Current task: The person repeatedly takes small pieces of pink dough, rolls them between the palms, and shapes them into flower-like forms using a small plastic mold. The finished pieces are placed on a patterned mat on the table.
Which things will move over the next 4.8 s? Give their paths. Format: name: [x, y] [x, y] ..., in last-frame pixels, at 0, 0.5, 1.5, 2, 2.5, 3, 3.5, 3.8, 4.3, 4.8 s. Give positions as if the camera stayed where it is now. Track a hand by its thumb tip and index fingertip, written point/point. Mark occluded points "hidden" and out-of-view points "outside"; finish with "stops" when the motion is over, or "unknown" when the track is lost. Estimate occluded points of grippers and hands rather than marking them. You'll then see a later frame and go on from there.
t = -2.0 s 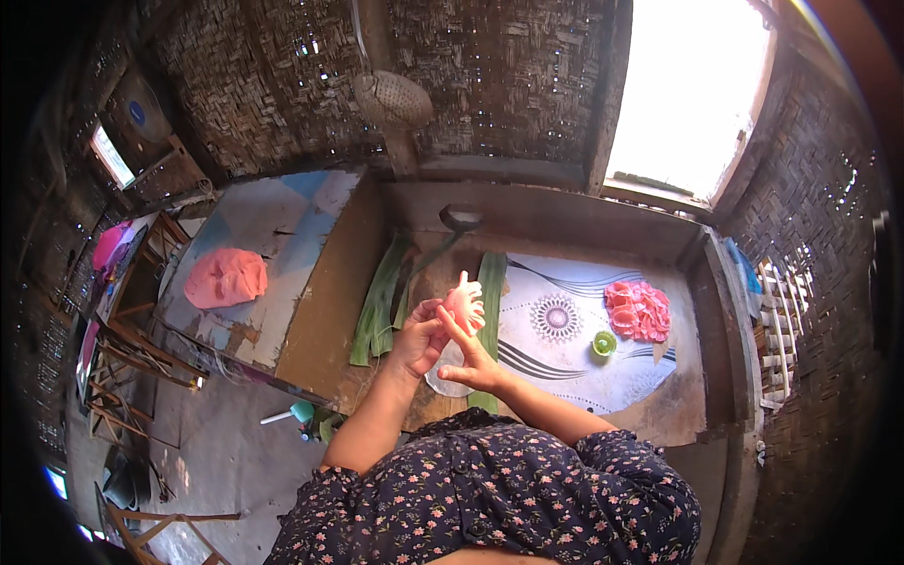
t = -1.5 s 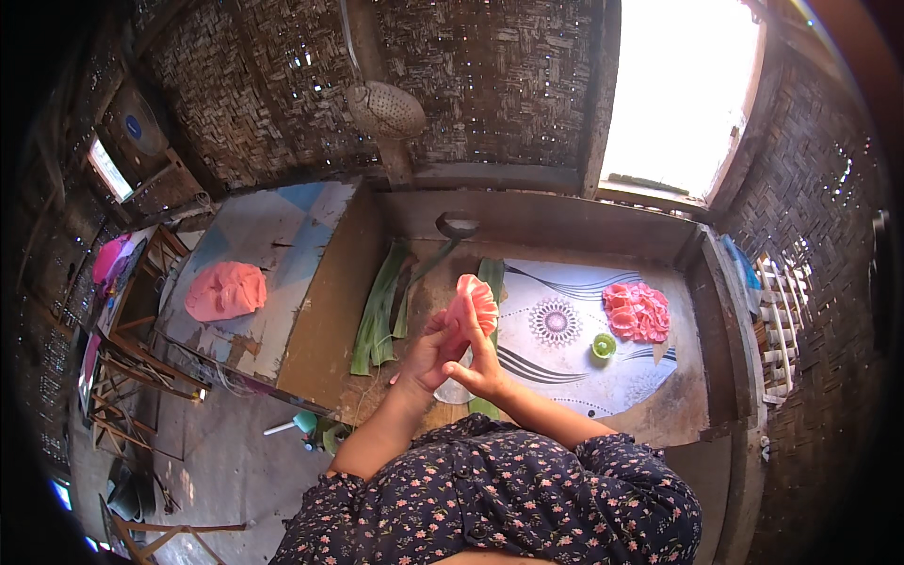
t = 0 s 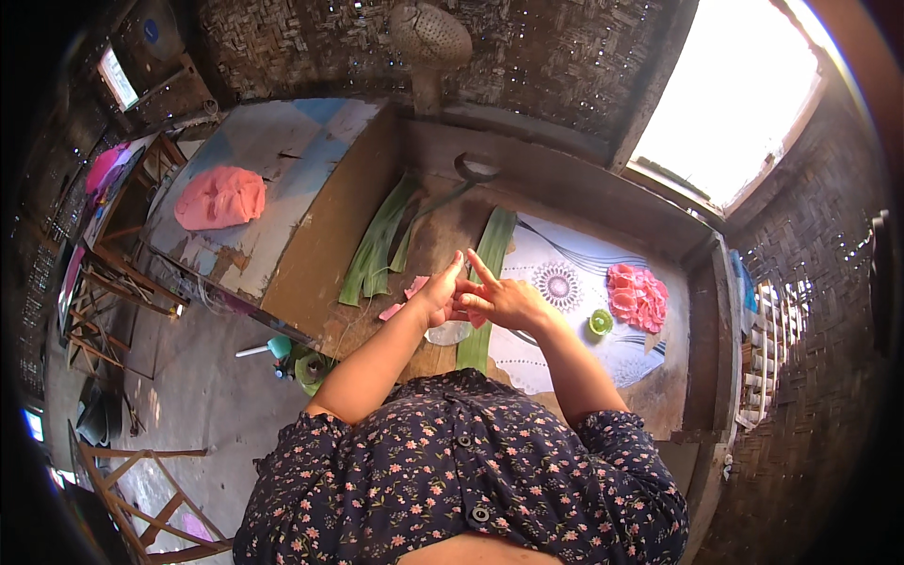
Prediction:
pleated pink dough flower: [468, 305] [469, 266] [467, 283] [473, 289] [475, 286] [484, 274] [482, 290] [483, 296] [473, 300] [493, 288]
left hand: [456, 250]/[483, 291] [431, 240]/[468, 245] [459, 275]/[465, 264] [464, 298]/[475, 272] [467, 291]/[478, 274] [458, 265]/[472, 263] [468, 286]/[479, 273] [469, 283]/[482, 274] [461, 261]/[475, 253] [473, 274]/[464, 238]
right hand: [462, 298]/[475, 251] [495, 277]/[478, 270] [490, 275]/[482, 281] [494, 279]/[484, 285] [490, 287]/[490, 284] [492, 285]/[500, 266] [492, 304]/[492, 274] [498, 293]/[500, 283] [490, 294]/[495, 275] [500, 278]/[501, 254]

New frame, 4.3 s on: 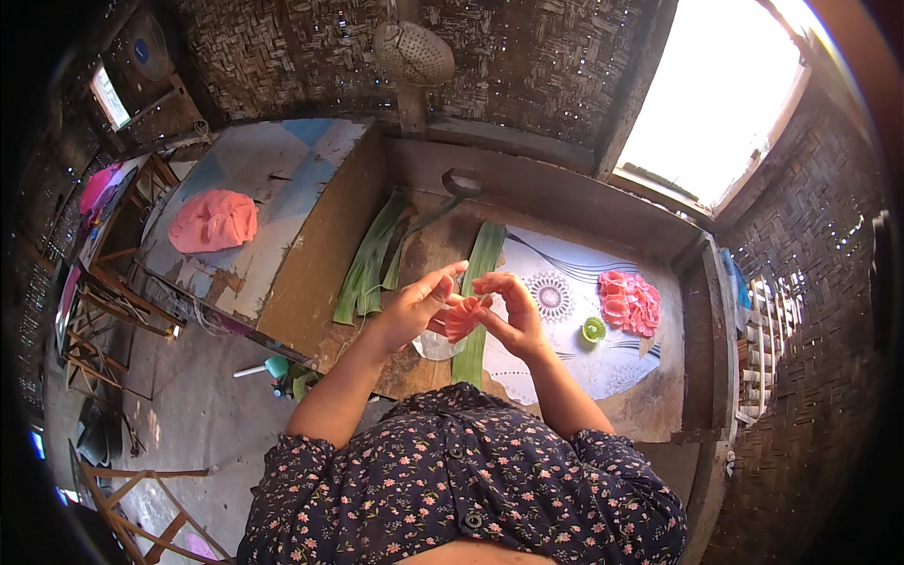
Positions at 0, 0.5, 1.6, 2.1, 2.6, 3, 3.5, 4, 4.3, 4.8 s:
pleated pink dough flower: [460, 318] [481, 305] [547, 286] stops
pink dough piece: hidden hidden [404, 317] [405, 315] [379, 308] [421, 342] [414, 346] [427, 344] [459, 336] hidden
left hand: [448, 280]/[463, 270] [461, 292]/[452, 255] [366, 330]/[365, 318] [399, 344]/[400, 326] [392, 312]/[379, 302] [419, 337]/[414, 331] [418, 343]/[409, 331] [444, 316]/[451, 308] [462, 323]/[467, 319] [450, 294]/[447, 283]
right hand: [479, 310]/[483, 291] [489, 294]/[489, 269] [561, 298]/[568, 275] [424, 324]/[412, 315] [434, 303]/[432, 297] [437, 325]/[426, 320] [450, 287]/[445, 279] [433, 306]/[444, 305] [480, 279]/[484, 305] [460, 310]/[445, 298]

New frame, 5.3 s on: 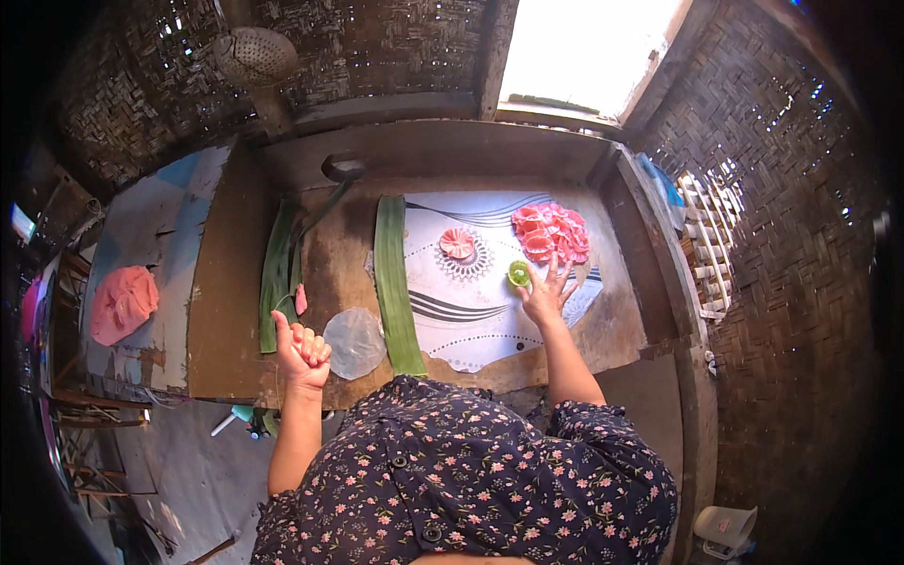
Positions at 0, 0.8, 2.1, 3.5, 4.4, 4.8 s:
pink dough piece: hidden hidden [293, 254] [138, 532] [123, 520] [125, 492]
left hand: [270, 312]/[295, 343] [267, 320]/[292, 353] [248, 266]/[299, 246] outside/[136, 535] outside/[117, 532] [164, 561]/[116, 504]
right hand: [519, 291]/[528, 270] [511, 293]/[524, 271] [353, 378]/[329, 318] [179, 540]/[126, 507] [257, 513]/[228, 493] [269, 494]/[226, 469]

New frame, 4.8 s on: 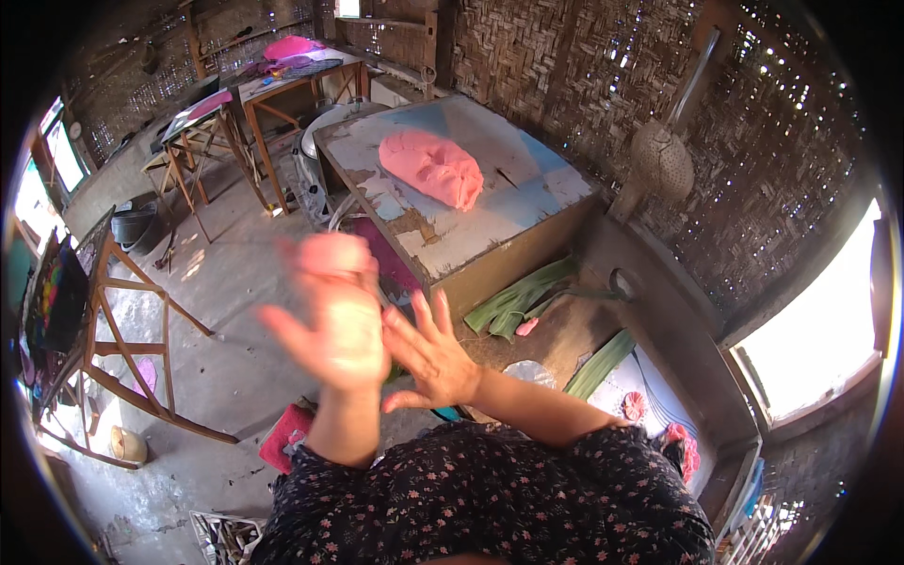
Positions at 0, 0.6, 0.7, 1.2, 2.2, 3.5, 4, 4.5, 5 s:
round clear plastic mold: [528, 377] [528, 377] [528, 377] [528, 377] [528, 377] [532, 389] [590, 369] [557, 398] [560, 401]
pink dough piece: [333, 258] hidden hidden hidden hidden [585, 407] [576, 389] [558, 414] [577, 394]
left hand: [244, 317]/[284, 238] [438, 293]/[466, 229] [480, 295]/[518, 251] [598, 346]/[625, 277] [620, 345]/[653, 347] [530, 381]/[524, 364] [577, 355]/[567, 342] [521, 439]/[527, 445] [509, 446]/[516, 451]
right hand: [394, 404]/[387, 351] [458, 345]/[498, 234] [493, 314]/[550, 219] [574, 381]/[634, 277] [554, 459]/[597, 371] [587, 404]/[588, 400] [569, 389]/[575, 381] [555, 411]/[565, 404] [553, 420]/[574, 406]

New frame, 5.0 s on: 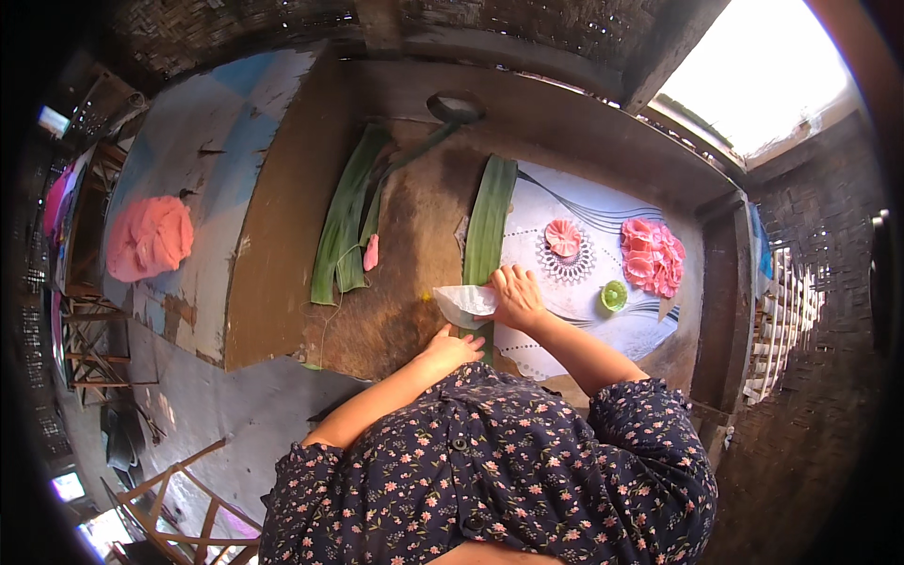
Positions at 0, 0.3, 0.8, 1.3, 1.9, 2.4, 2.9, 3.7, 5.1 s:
round clear plastic mold: [466, 305] [465, 258] [487, 203] [475, 286] [413, 252] stops
pink dough piece: [489, 261] [492, 239] [511, 250] [535, 263] [466, 273] [475, 298] [456, 263] [483, 263] [465, 246]
left hand: [463, 360]/[476, 354] [463, 365]/[476, 364] [465, 356]/[478, 356] [460, 292]/[437, 243] [467, 269]/[451, 225] [463, 291]/[460, 266] [448, 259]/[439, 251] [461, 271]/[451, 256] [426, 219]/[464, 227]
right hand: [485, 308]/[495, 279] [489, 254]/[501, 224] [489, 182]/[510, 163] [540, 238]/[544, 249] [505, 270]/[512, 246] [516, 259]/[485, 279] [492, 318]/[485, 267] [467, 302]/[475, 254] [498, 257]/[485, 253]

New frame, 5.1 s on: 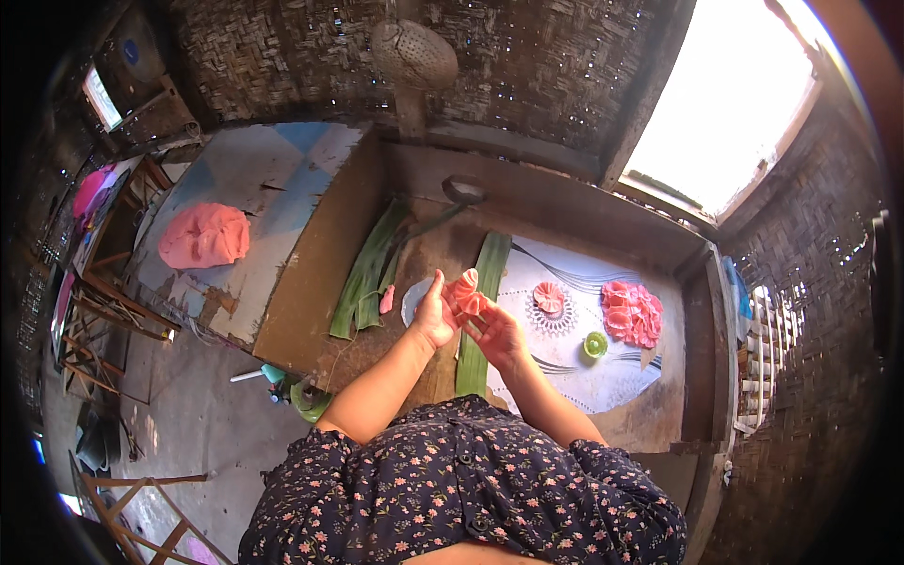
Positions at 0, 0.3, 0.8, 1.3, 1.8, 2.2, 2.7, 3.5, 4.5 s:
pleated pink dough flower: [548, 297] [548, 297] [548, 297] [548, 297] [548, 297] [548, 297] [548, 297] [545, 295] [444, 330]
pink dough piece: [466, 294] [475, 292] [476, 296] [479, 299] [470, 301] [460, 298] [471, 306] [467, 290] [480, 277]
left hand: [437, 270]/[466, 279] [468, 291]/[470, 283] [478, 298]/[476, 290] [474, 299]/[467, 281] [467, 297]/[465, 286] [435, 281]/[458, 284] [439, 284]/[463, 289] [423, 279]/[459, 280] [430, 273]/[471, 267]
right hand: [493, 303]/[483, 301] [493, 297]/[495, 296] [486, 302]/[488, 293] [489, 295]/[492, 259] [484, 299]/[489, 261] [477, 324]/[466, 293] [530, 299]/[524, 281] [549, 288]/[557, 287] [479, 293]/[483, 275]

